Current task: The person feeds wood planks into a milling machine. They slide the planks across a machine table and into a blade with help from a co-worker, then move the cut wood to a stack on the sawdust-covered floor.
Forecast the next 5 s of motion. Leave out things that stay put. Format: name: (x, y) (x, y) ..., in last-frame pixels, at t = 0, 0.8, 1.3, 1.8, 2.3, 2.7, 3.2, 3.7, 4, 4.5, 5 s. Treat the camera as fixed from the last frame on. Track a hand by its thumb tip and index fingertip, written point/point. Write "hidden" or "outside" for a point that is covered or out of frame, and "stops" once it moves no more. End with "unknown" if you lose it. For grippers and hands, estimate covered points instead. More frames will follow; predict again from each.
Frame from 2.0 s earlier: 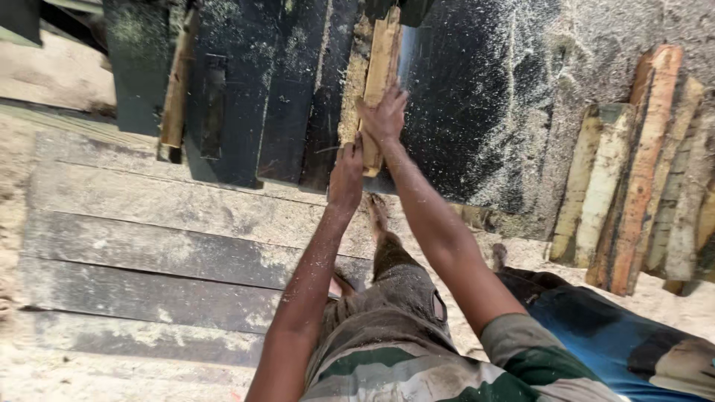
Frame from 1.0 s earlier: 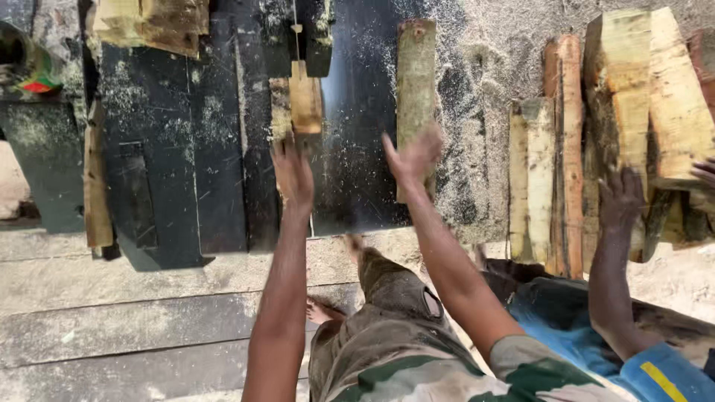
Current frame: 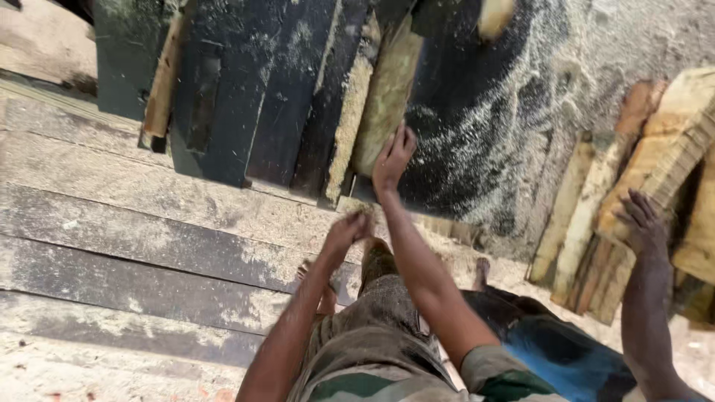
greenish bark slab: (388, 100) (401, 55) (401, 55) hidden hidden hidden hidden hidden hidden hidden hidden
pale plank with reddish edge: (496, 17) (534, 139) (376, 208) (372, 117) (384, 74) (390, 49) (390, 49) hidden hidden hidden hidden
greenish plank with pink edge: hidden hidden hidden hidden (480, 90) (476, 114) (383, 198) (373, 110) (382, 72) (394, 51) hidden
yellow wood slab: hidden hidden hidden (544, 166) (544, 166) (544, 166) (544, 166) (544, 166) (544, 166) (544, 166) (431, 209)
left hand: (359, 220)/(361, 216) (351, 265)/(339, 254) (331, 253)/(353, 263) (348, 221)/(329, 200) (384, 124)/(370, 102) (408, 81)/(379, 45) (351, 268)/(349, 271) (361, 208)/(320, 190) (387, 133)/(355, 99) (397, 89)/(360, 39) (390, 290)/(372, 268)
right hand: (393, 123)/(405, 106) (488, 172)/(548, 156) (353, 228)/(380, 214) (354, 128)/(395, 117) (375, 82)/(395, 64) (438, 149)/(497, 142) (357, 214)/(381, 205) (353, 114)/(385, 105) (368, 51)/(397, 26) (520, 200)/(583, 194) (405, 247)/(417, 232)

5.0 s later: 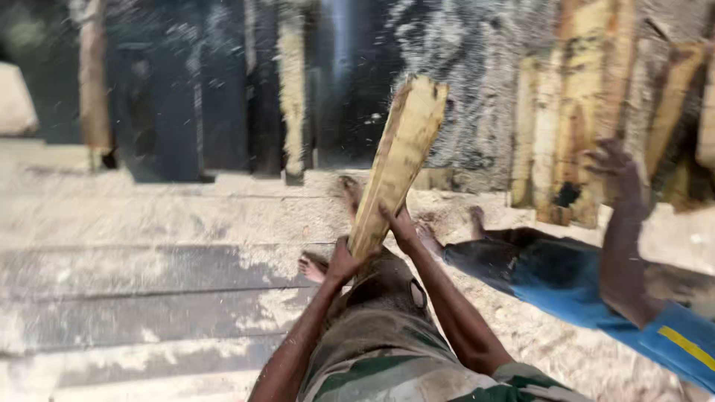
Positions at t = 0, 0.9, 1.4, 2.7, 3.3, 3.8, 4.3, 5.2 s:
yellow wood slab: (398, 162) (326, 52) (314, 18) hidden hidden hidden hidden hidden
thick orange-yellow slab: (587, 112) (587, 112) (587, 112) (350, 126) (312, 49) (304, 23) outside outside
thick tan wood block: hidden hidden hidden hidden (468, 60) (468, 60) (468, 60) (301, 61)
left hand: (378, 250)/(358, 235) (341, 150)/(299, 108) (334, 52)/outside (328, 240)/(316, 214) (330, 152)/(309, 129) (320, 111)/(302, 81) (305, 73)/(287, 50) (314, 182)/(304, 153)
right hand: (378, 203)/(389, 188) (282, 51)/(348, 19) (323, 40)/(312, 40) (316, 177)/(376, 147) (286, 78)/(351, 30) (337, 44)/(346, 33) (457, 61)/(484, 52) (290, 80)/(344, 57)

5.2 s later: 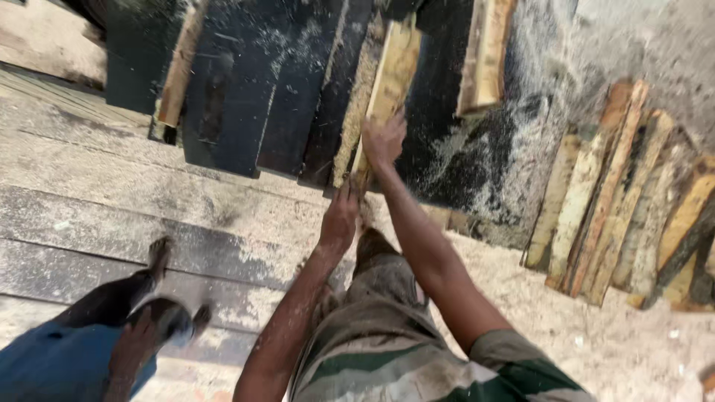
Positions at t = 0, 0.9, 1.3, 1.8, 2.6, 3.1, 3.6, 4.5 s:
thick orange-yellow slab: (486, 56) (486, 56) (511, 87) (389, 150) (390, 99) (394, 57) (396, 61) hidden
thick tan wood block: (387, 98) (405, 43) (404, 55) hidden hidden hidden hidden hidden
brown barked plank: hidden hidden hidden hidden (543, 72) (543, 72) (535, 150) (388, 95)
left hand: (351, 204)/(351, 175) (381, 96)/(378, 68) (381, 103)/(372, 81) (338, 256)/(338, 229) (360, 168)/(352, 145) (385, 85)/(381, 59) (365, 173)/(365, 159) (361, 188)/(346, 175)
right hand: (358, 106)/(412, 98) (372, 48)/(389, 49) (470, 112)/(510, 103) (342, 184)/(403, 167) (395, 122)/(397, 110) (421, 31)/(421, 23) (465, 182)/(524, 175) (351, 129)/(388, 120)

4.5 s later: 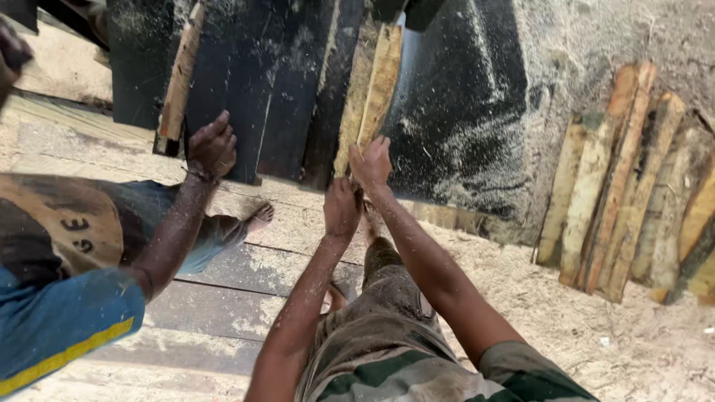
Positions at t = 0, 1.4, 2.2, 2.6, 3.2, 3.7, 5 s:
brown barked plank: (380, 95) (439, 19) hidden hidden hidden hidden hidden
orange bark-edged plank: hidden (473, 103) (386, 186) (375, 117) (380, 95) (386, 56) outside
left hand: (362, 191)/(347, 178) (315, 311)/(298, 297) (353, 283)/(349, 253) (341, 237)/(345, 214) (350, 177)/(350, 151) (373, 106)/(366, 89) outside
right hand: (348, 132)/(385, 120) (458, 121)/(475, 111) (356, 214)/(399, 197) (347, 154)/(391, 137) (371, 116)/(387, 104) (397, 70)/(396, 62) (388, 181)/(396, 167)

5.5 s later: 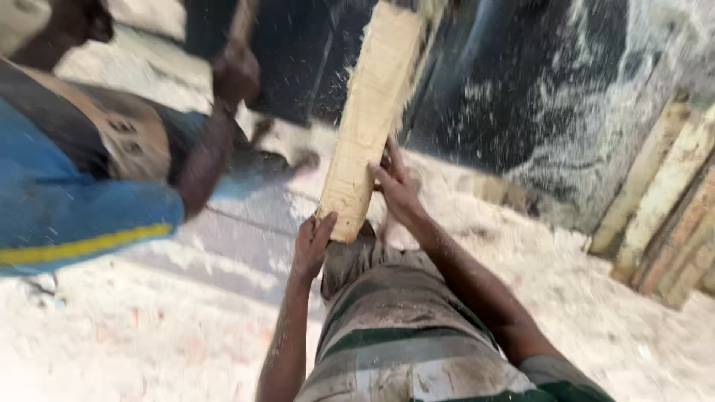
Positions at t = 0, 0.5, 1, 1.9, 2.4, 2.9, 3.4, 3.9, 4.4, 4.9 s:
wide pale sawn board: (369, 123) (437, 160) (435, 99) (470, 3) hidden hidden hidden hidden hidden hidden
dark reddish bark slab: hidden (553, 110) (553, 110) (559, 90) (426, 143) (446, 65) (461, 16) (465, 18) hidden hidden
whitish bark slab: (665, 190) (665, 190) (665, 190) (665, 190) (665, 190) (665, 190) (665, 190) (665, 190) (654, 169) (483, 141)
left hand: (334, 212)/(340, 210) (392, 222)/(397, 227) (402, 170)/(415, 180) (449, 120)/(448, 137) (393, 216)/(395, 216) (403, 172)/(399, 189) (324, 259)/(314, 266) (350, 198)/(349, 199) (428, 210)/(422, 198) (426, 221)/(436, 194)
right hand: (374, 163)/(387, 133) (439, 184)/(449, 166) (444, 102)/(461, 83) (496, 150)/(557, 137) (389, 235)/(429, 201) (436, 127)/(450, 107) outside (519, 164)/(573, 164) (610, 194)/(662, 200) (443, 152)/(499, 152)

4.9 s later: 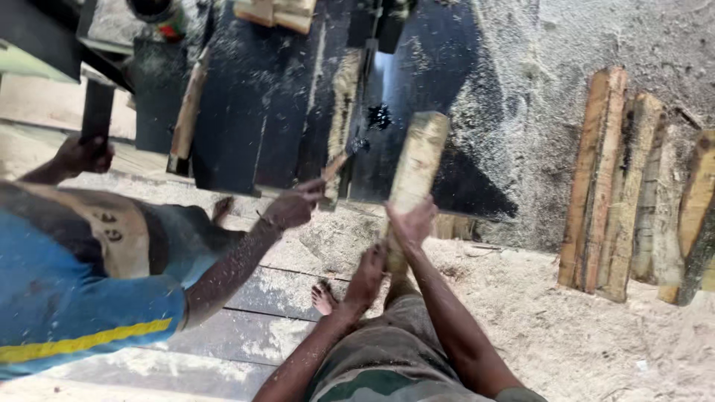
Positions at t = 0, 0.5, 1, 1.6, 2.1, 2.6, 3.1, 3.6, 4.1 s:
whitish bark slab: (414, 184) (368, 124) (372, 109) (376, 87) (378, 82) (378, 82) hidden hidden hidden
long orange bark slab: (595, 176) (595, 176) (595, 176) (595, 176) (593, 196) (468, 201) (354, 196) (364, 138) (366, 121)
left hand: (383, 265)/(386, 238) (348, 217)/(344, 195) (353, 169)/(349, 142) (364, 90)/(370, 70) (381, 263)/(384, 248) (398, 283)/(382, 271) (334, 285)/(330, 296) (349, 202)/(335, 206) (350, 206)/(350, 181)
right hand: (384, 200)/(432, 192) (332, 138)/(389, 119) (376, 124)/(382, 114) (438, 100)/(454, 82) (570, 201)/(631, 205) (420, 230)/(448, 239) (326, 223)/(369, 199) (338, 116)/(385, 97) (355, 165)/(375, 147)

